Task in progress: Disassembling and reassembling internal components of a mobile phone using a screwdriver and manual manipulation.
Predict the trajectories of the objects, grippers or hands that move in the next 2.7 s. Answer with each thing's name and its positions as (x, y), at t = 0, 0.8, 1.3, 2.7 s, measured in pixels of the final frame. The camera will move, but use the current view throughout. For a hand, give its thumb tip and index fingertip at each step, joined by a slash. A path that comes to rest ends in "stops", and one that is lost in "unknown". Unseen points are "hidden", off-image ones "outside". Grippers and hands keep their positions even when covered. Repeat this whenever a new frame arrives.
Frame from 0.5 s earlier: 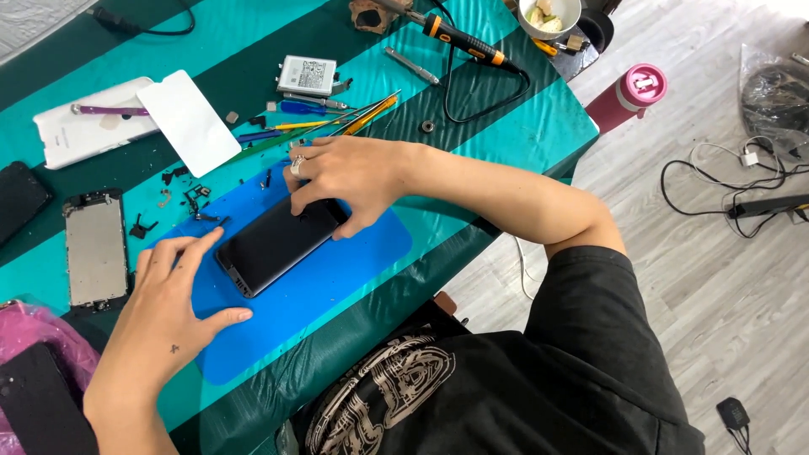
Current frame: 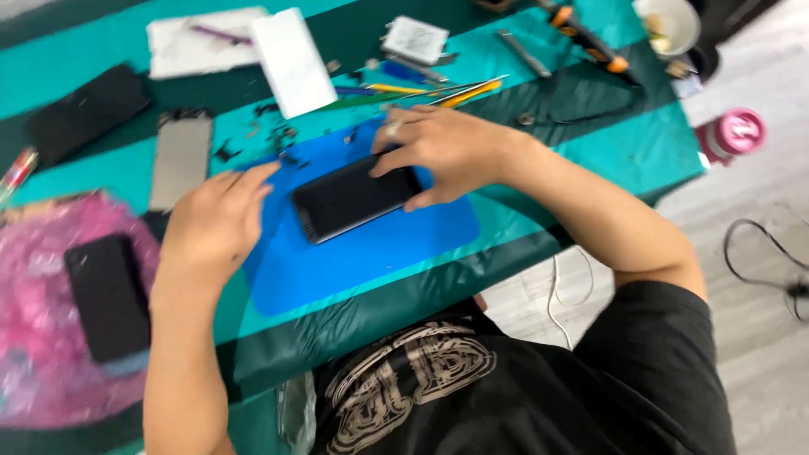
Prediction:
black smartphone with curved screen: (356, 196) (354, 186) (352, 186) (347, 166)
left hand: (268, 192)/(280, 171) (320, 242)/(300, 196) (320, 241)/(307, 185) (298, 185)/(294, 172)
right hand: (408, 209)/(378, 175) (414, 203)/(369, 177) (414, 203)/(370, 165) (380, 168)/(359, 149)

